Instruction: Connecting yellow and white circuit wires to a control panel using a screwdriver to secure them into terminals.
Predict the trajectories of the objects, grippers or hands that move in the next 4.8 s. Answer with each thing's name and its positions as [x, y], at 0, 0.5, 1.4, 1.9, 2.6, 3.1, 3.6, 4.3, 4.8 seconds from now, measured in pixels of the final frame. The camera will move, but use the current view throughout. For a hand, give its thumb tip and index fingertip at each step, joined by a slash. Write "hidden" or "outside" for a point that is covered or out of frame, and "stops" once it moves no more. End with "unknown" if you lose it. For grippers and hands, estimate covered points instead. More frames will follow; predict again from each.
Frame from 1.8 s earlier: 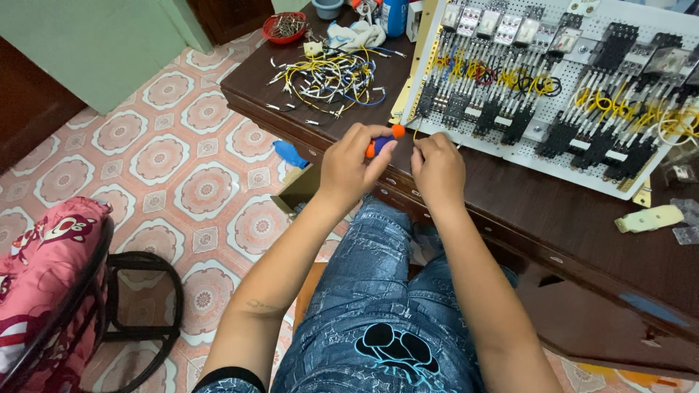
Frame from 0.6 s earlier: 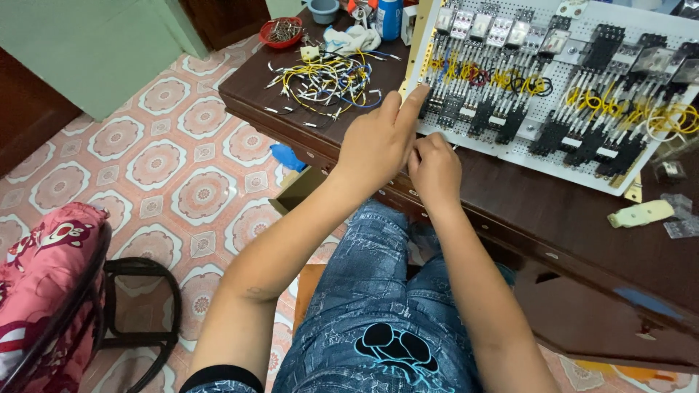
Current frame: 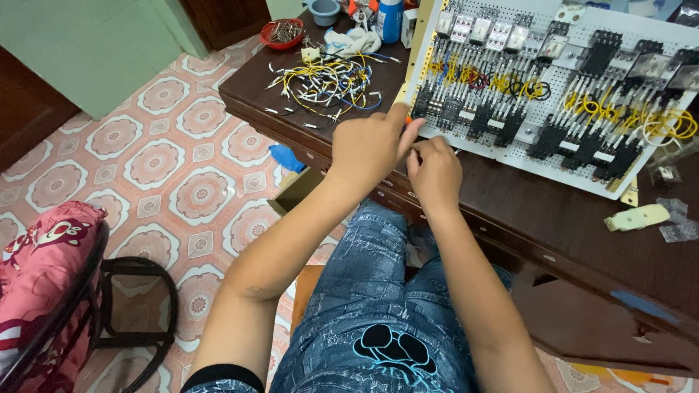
orange and blue screwdriver: [408, 120] [360, 210] [372, 246] [373, 246] [342, 176] [380, 128] [384, 124] [396, 118] [400, 120]
short yellow wire: hidden [412, 141] [323, 115] [321, 100] hidden hidden hidden hidden hidden
left hand: [419, 127]/[402, 111] [332, 211]/[345, 210] [350, 240]/[360, 241] [353, 242]/[362, 240] [328, 181]/[330, 177] [381, 131]/[375, 125] [388, 124]/[381, 117] [399, 124]/[394, 108] [397, 133]/[398, 106]
right hand: [415, 154]/[416, 151] [416, 157]/[418, 154] [331, 126]/[330, 127] [333, 111]/[329, 109] [409, 158]/[407, 150] stops

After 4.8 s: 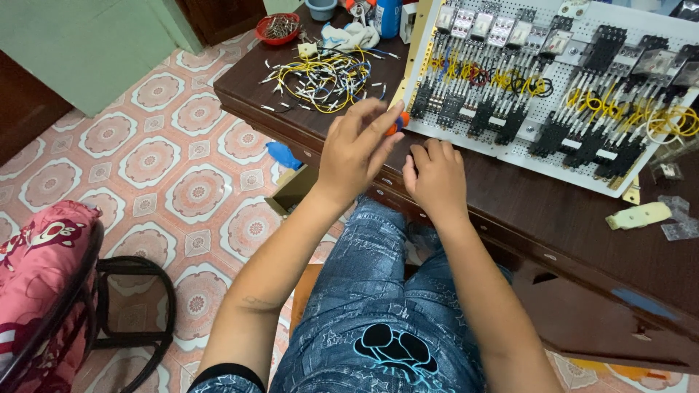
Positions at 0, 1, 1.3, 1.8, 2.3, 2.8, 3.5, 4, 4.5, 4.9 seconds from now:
left hand: [397, 133]/[398, 105] [384, 130]/[390, 106] [387, 131]/[390, 115] [394, 136]/[393, 117] [395, 136]/[395, 120] [382, 123]/[388, 102] [412, 129]/[394, 110] [409, 133]/[402, 106] [405, 135]/[402, 110] [397, 127]/[392, 105]

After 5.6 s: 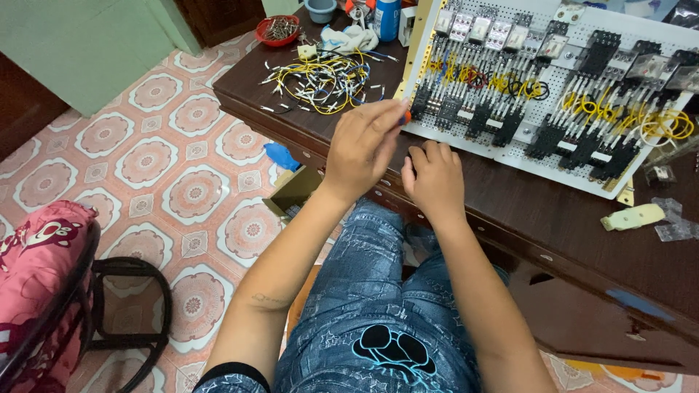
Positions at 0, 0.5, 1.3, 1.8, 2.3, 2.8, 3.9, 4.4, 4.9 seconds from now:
orange and blue screwdriver: [404, 117] [406, 121] [396, 121] [400, 121] [393, 121] [397, 117] [396, 121] stops
left hand: [400, 127]/[409, 105] [405, 134]/[403, 109] [391, 132]/[395, 115] [393, 137]/[399, 120] [390, 132]/[392, 115] [388, 129]/[389, 105] [392, 129]/[390, 101] [389, 139]/[386, 119] [388, 134]/[383, 113]

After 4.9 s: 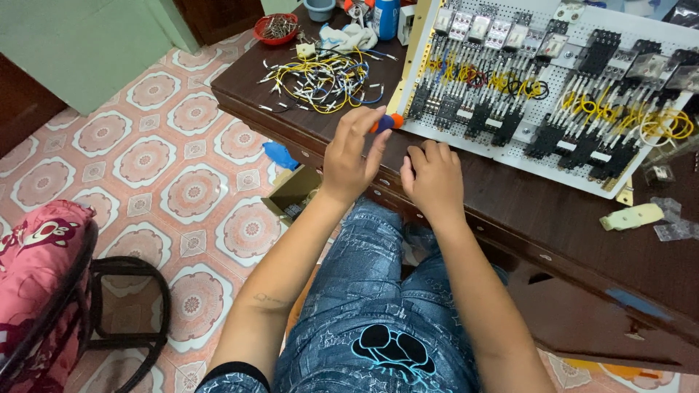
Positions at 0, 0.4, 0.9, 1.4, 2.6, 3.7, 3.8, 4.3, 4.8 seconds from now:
orange and blue screwdriver: [391, 122] [390, 119] [406, 117] [406, 119] [391, 124] [396, 121] [400, 121] [398, 125] [404, 120]
left hand: [386, 131]/[381, 110] [387, 128]/[378, 106] [401, 129]/[411, 96] [400, 130]/[410, 105] [389, 146]/[389, 99] [392, 137]/[393, 124] [394, 140]/[396, 125] [397, 139]/[387, 114] [411, 128]/[405, 100]
right hand: [407, 159]/[410, 152] [407, 158]/[410, 151] [407, 159]/[410, 152] [407, 158]/[410, 151] [397, 129]/[393, 113] [403, 119]/[397, 117] [403, 119]/[399, 117] stops

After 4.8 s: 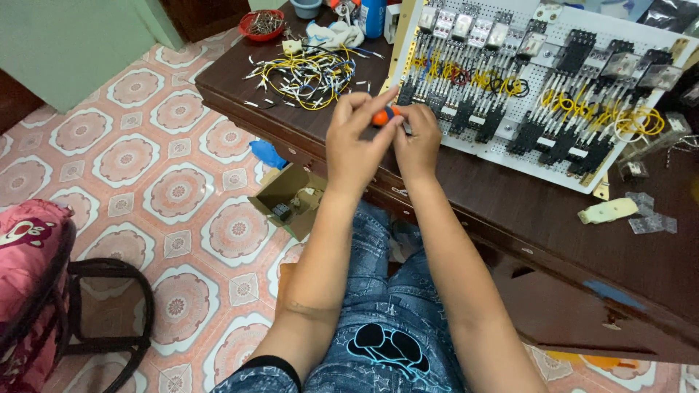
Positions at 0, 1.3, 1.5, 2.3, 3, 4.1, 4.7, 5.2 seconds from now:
orange and blue screwdriver: [391, 114] [389, 125] [387, 128] [379, 118] stops
left hand: [398, 121]/[392, 92] [393, 140]/[383, 123] [386, 140]/[369, 123] [380, 127]/[362, 113] [379, 128]/[369, 109] [383, 135]/[367, 109] [376, 132]/[366, 109] [371, 132]/[366, 111]
right hand: [394, 113]/[391, 112] [392, 121]/[398, 105] [391, 113]/[402, 108] [395, 112]/[396, 105] [401, 116]/[400, 102] [395, 109]/[389, 104] [396, 114]/[400, 95] [396, 114]/[397, 104]

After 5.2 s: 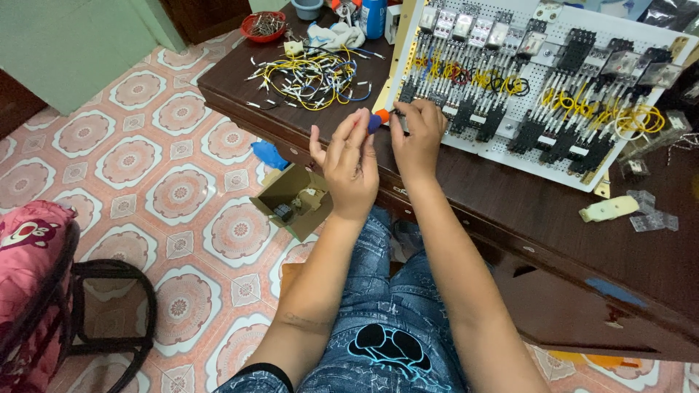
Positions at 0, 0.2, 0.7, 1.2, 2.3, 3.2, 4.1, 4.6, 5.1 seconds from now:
left hand: [370, 133]/[365, 112] [377, 135]/[367, 113] [371, 136]/[366, 117] [373, 136]/[366, 120] [380, 138]/[367, 122] [390, 138]/[381, 121] [389, 137]/[382, 118] [393, 140]/[384, 122] [378, 137]/[367, 113]

